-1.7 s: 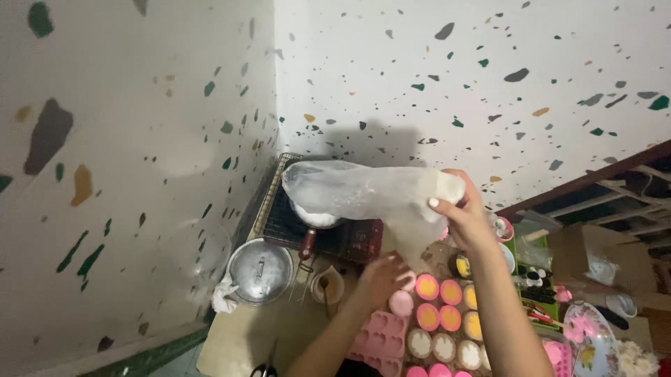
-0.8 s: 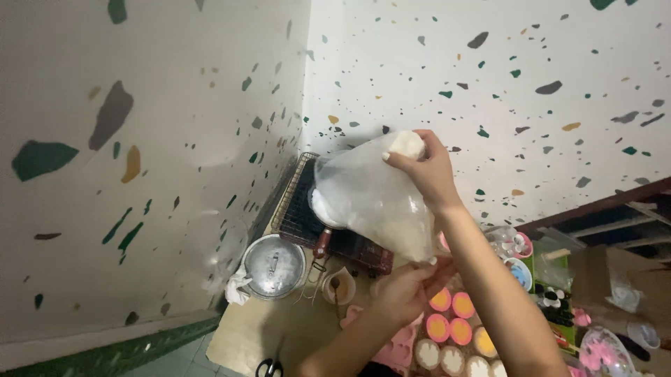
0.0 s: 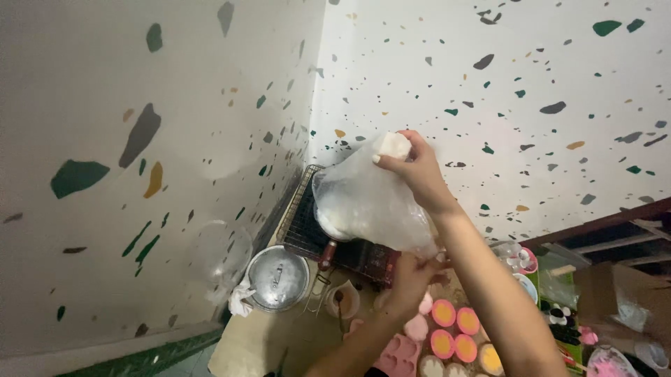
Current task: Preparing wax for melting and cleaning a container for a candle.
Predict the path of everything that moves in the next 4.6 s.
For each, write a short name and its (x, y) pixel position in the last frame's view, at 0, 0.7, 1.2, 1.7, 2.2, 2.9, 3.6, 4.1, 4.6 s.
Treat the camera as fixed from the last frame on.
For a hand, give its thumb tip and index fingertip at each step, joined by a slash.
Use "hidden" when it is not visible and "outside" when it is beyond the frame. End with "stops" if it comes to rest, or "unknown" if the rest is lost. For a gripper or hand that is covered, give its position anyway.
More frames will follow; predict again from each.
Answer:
translucent plastic bag: (372, 197) (372, 187) (367, 184) (372, 186) (377, 181) (398, 181) (472, 195) (513, 311) (500, 359)
left hand: (441, 255)/(447, 251) (375, 234)/(378, 225) (345, 227)/(355, 219) (346, 236)/(351, 217) (347, 225)/(353, 204) (333, 248)/(335, 254) (332, 224)/(314, 198) (359, 258)/(358, 259) (445, 359)/(449, 339)
right hand: (378, 159)/(387, 140) (382, 151)/(391, 132) (379, 149)/(385, 129) (380, 145)/(384, 123) (380, 147)/(387, 126) (400, 143)/(407, 118) (548, 210)/(569, 177) (620, 366)/(602, 326) outside

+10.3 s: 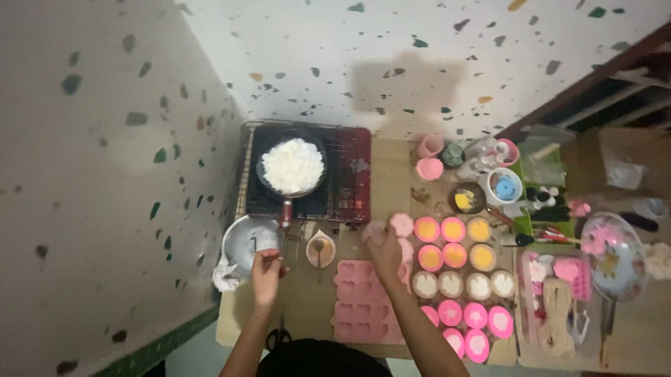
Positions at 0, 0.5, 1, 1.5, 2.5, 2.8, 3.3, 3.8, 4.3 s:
small translucent measuring cup: (375, 234) (403, 191) (409, 202) stops
large silicone pouring cup: (320, 249) (320, 249) (320, 249) (320, 249) (320, 249) (320, 249) (320, 249) (328, 260) (333, 255)
metal spoon: (319, 258) (319, 258) (319, 258) (319, 258) (319, 258) (319, 258) (337, 272) (368, 279) (412, 284)
left hand: (278, 260)/(275, 254) (293, 237)/(284, 233) (302, 219)/(292, 225) (304, 220)/(295, 226) (304, 221)/(292, 222) (299, 233)/(291, 235) (340, 301)/(331, 286) (339, 269)/(316, 254) (339, 264)/(325, 249)
right hand: (368, 237)/(387, 223) (393, 197)/(416, 189) (370, 234)/(363, 235) (365, 236)/(365, 238) (377, 232)/(372, 234) (371, 249)/(368, 247) (347, 278)/(343, 269) (360, 290)/(358, 281) (420, 304)/(413, 296)

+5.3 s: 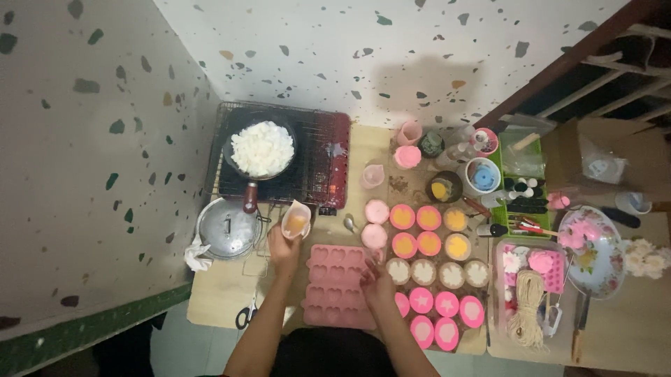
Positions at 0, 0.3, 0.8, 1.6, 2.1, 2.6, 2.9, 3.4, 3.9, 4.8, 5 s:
large silicone pouring cup: (296, 221) (299, 219) (303, 230) (407, 245) (404, 244) (417, 264) (415, 258) (434, 269) (455, 283) (500, 362) outside
left hand: (298, 233)/(285, 221) (300, 232)/(288, 222) (309, 240)/(290, 229) (375, 194)/(403, 203) (390, 203)/(398, 212) (406, 216)/(419, 230) (420, 238)/(420, 239) (419, 230)/(427, 232) (427, 261)/(438, 247) (491, 323)/(501, 318) (537, 368)/(555, 367)
right hand: (377, 263)/(373, 255) (372, 268)/(366, 265) (309, 233)/(313, 241) (427, 268)/(427, 282) (429, 278)/(434, 284) (445, 281)/(451, 289) (442, 282)/(449, 293) (410, 296)/(458, 247) (422, 297)/(460, 258) (456, 354)/(509, 330) outside/(553, 376)

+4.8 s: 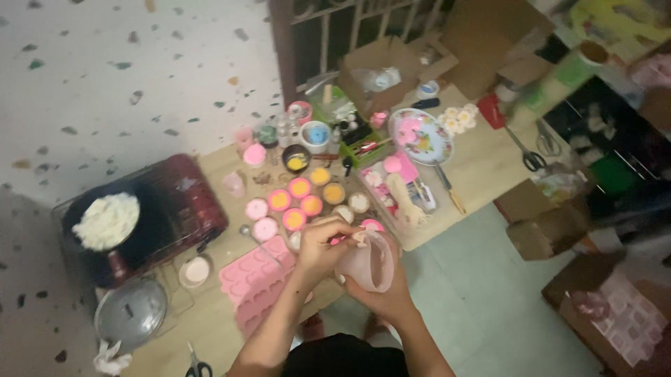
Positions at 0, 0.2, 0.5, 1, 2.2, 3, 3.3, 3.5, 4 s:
large silicone pouring cup: (368, 261) (412, 270) (549, 291) outside (615, 164) (653, 129) (637, 133) (615, 140) (648, 125)
left hand: (357, 239)/(359, 230) (405, 246)/(412, 237) (549, 268)/(562, 254) outside (618, 147)/(609, 141) (634, 120)/(624, 127) (639, 117)/(628, 127) (643, 118)/(633, 126) outside/(647, 106)
right hand: (346, 279)/(368, 234) (388, 282)/(419, 245) (513, 293)/(556, 268) (663, 301)/outside (622, 160)/(606, 160) (666, 117)/(662, 112) (639, 136)/(620, 135) (614, 145)/(588, 151) (658, 116)/(629, 120)

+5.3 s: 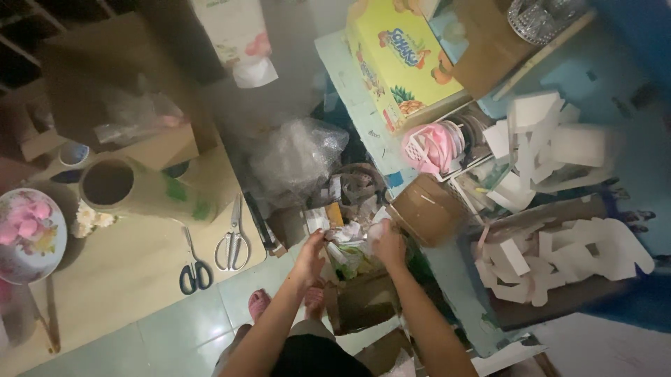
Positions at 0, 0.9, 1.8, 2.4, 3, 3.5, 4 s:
large silicone pouring cup: (380, 225) (378, 236) (419, 287) (386, 326) (379, 239) (376, 221) (354, 226)
left hand: (320, 235)/(322, 229) (327, 222)/(342, 228) (329, 216)/(326, 204) (303, 227)/(356, 202) (363, 249)/(388, 234) (365, 229)/(385, 205) (345, 203)/(358, 183)
right hand: (374, 240)/(386, 223) (367, 259)/(377, 236) (449, 267)/(419, 222) (409, 281)/(387, 228) (399, 242)/(388, 206) (421, 225)/(398, 176) (373, 235)/(367, 200)

